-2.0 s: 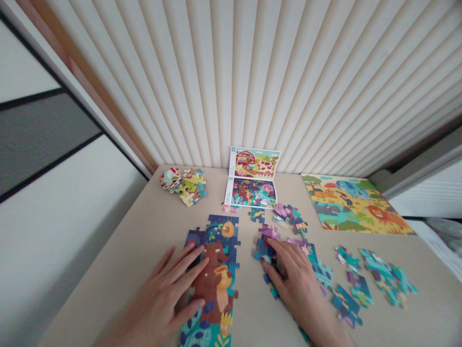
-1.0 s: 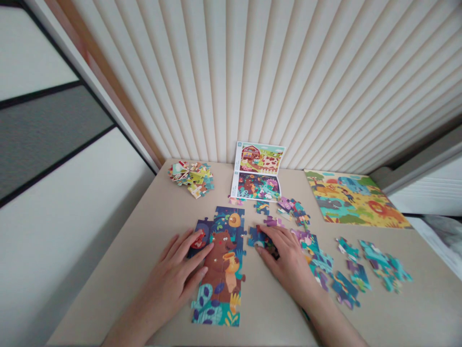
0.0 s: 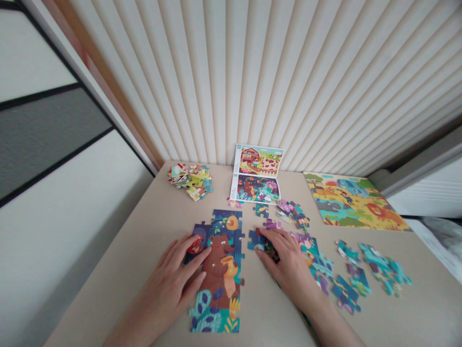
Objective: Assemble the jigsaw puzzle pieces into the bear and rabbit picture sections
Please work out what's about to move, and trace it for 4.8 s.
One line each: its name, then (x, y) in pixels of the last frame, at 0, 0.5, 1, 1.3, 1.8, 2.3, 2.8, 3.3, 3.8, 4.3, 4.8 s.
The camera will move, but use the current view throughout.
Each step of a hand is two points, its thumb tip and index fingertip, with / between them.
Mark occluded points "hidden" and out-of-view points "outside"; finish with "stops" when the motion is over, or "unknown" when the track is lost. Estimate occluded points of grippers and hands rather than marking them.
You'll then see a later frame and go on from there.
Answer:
dark blue puzzle piece: (256, 240) (248, 235) (248, 234) (248, 235) (247, 235) (247, 235) (248, 236) (248, 234) stops
right hand: (262, 250)/(259, 232) (255, 243)/(249, 227) (253, 243)/(248, 228) (253, 242)/(248, 229) (253, 241)/(248, 228) (252, 242)/(247, 228) (250, 243)/(247, 228) (253, 242)/(247, 229) stops

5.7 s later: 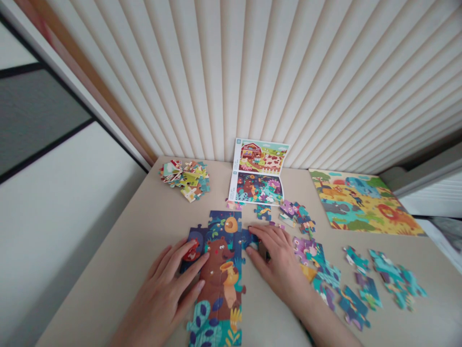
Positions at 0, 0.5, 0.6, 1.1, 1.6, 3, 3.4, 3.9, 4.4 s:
dark blue puzzle piece: (248, 238) (248, 236) (248, 237) (248, 236) (248, 237) (254, 235) (275, 249) stops
navy and orange puzzle piece: (308, 227) (308, 227) (308, 227) (308, 227) (308, 227) (308, 227) (308, 227) (313, 234) (310, 226)
left hand: (196, 278)/(208, 255) (196, 279)/(208, 255) (196, 278)/(208, 254) (198, 278)/(208, 254) (197, 277)/(207, 254) (207, 267)/(221, 240) (193, 249)/(204, 226) (191, 240)/(197, 222) (200, 222)/(205, 215)
right hand: (252, 248)/(248, 232) (249, 244)/(249, 228) (249, 244)/(248, 228) (249, 245)/(247, 226) (247, 242)/(246, 226) (245, 243)/(252, 222) (272, 270)/(278, 248) (307, 238)/(310, 223) (304, 229)/(311, 211)

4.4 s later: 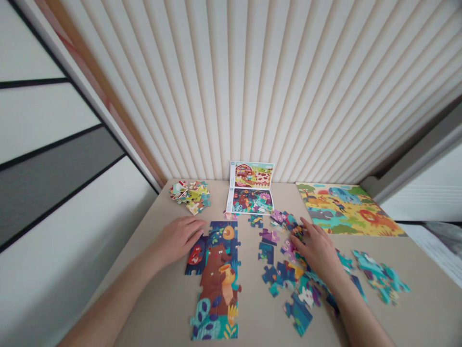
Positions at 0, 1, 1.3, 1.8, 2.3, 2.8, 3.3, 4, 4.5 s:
navy and orange puzzle piece: (299, 232) (306, 233) (301, 235) (272, 254) hidden hidden hidden hidden hidden
purple and pink puzzle piece: (278, 217) (278, 217) (278, 217) (278, 217) (277, 216) (276, 220) (292, 249) stops
left hand: (202, 231)/(206, 226) (202, 242)/(212, 231) (202, 243)/(211, 232) (201, 244)/(211, 231) (200, 243)/(209, 230) (201, 242)/(211, 230) (197, 243)/(208, 230) (202, 240)/(211, 230) (202, 240)/(212, 229)
right hand: (294, 235)/(299, 219) (304, 239)/(307, 219) (301, 243)/(300, 220) (275, 264)/(263, 241) (278, 230)/(275, 218) (277, 228)/(276, 218) (310, 257)/(304, 246) (343, 264)/(338, 258) (310, 244)/(306, 233)

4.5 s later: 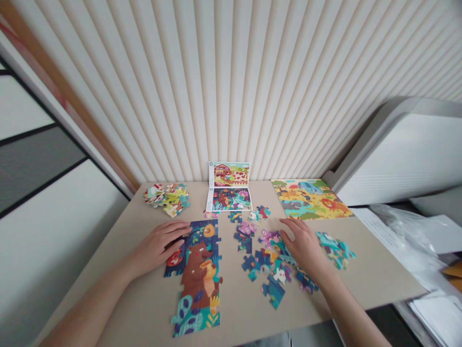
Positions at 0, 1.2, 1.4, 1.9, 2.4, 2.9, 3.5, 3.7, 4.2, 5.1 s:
red and teal puzzle piece: (263, 211) (168, 316) (167, 317) (163, 316) (168, 294) (170, 291) (171, 289) (170, 289) (174, 285) (179, 288)
left hand: (182, 242)/(192, 230) (137, 303)/(149, 283) (143, 328)/(156, 305) (159, 330)/(167, 308) (163, 306)/(172, 287) (163, 303)/(171, 285) (166, 295)/(172, 280) (166, 294)/(174, 275) (165, 291)/(177, 269) (166, 299)/(176, 273)
right hand: (283, 232)/(279, 222) (166, 328)/(173, 301) (163, 331)/(171, 304) (176, 327)/(166, 314) (178, 303)/(170, 298) (179, 298)/(173, 295) (179, 297)/(173, 296) (179, 296)/(171, 295) (183, 299)/(172, 289) (222, 324)/(213, 314)

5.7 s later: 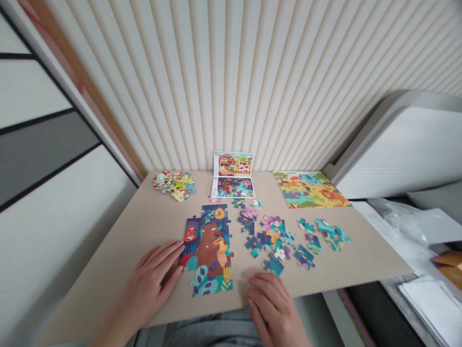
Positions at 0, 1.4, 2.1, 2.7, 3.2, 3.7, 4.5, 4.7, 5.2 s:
teal and white puzzle piece: (323, 225) (323, 225) (324, 224) (307, 224) (301, 221) (300, 219) (281, 223) (286, 219) (288, 216)
right hand: (255, 300)/(243, 292) (331, 251)/(339, 241) (323, 233)/(329, 225) (305, 229)/(305, 219) (302, 224)/(301, 211) (300, 222)/(299, 211) (281, 231)/(277, 218) (288, 227)/(287, 215) (294, 230)/(291, 221)

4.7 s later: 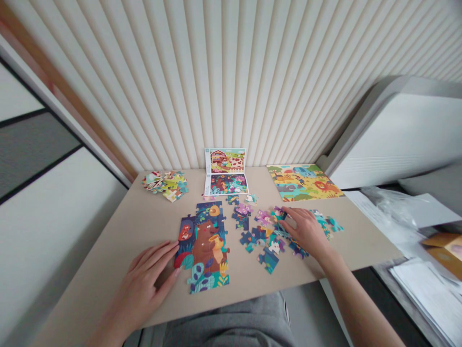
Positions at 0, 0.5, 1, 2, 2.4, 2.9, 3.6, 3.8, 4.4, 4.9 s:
light blue leaf-pattern puzzle piece: (282, 230) (282, 230) (282, 230) (282, 230) (282, 230) (282, 228) (281, 228) (281, 228) (177, 291) (179, 284)
left hand: (177, 270)/(179, 247) (178, 270)/(179, 247) (177, 270)/(178, 247) (178, 269)/(181, 247) (177, 270)/(182, 247) (177, 271)/(181, 247) (177, 270)/(182, 246) (177, 270)/(183, 246) (168, 266)/(180, 248) (178, 273)/(184, 252)
right hand: (283, 220)/(281, 209) (289, 223)/(286, 214) (288, 238)/(286, 222) (286, 237)/(285, 223) (286, 236)/(285, 223) (287, 234)/(280, 218) (286, 233)/(280, 217) (286, 233)/(282, 216) (181, 306)/(173, 273) (179, 300)/(177, 272)

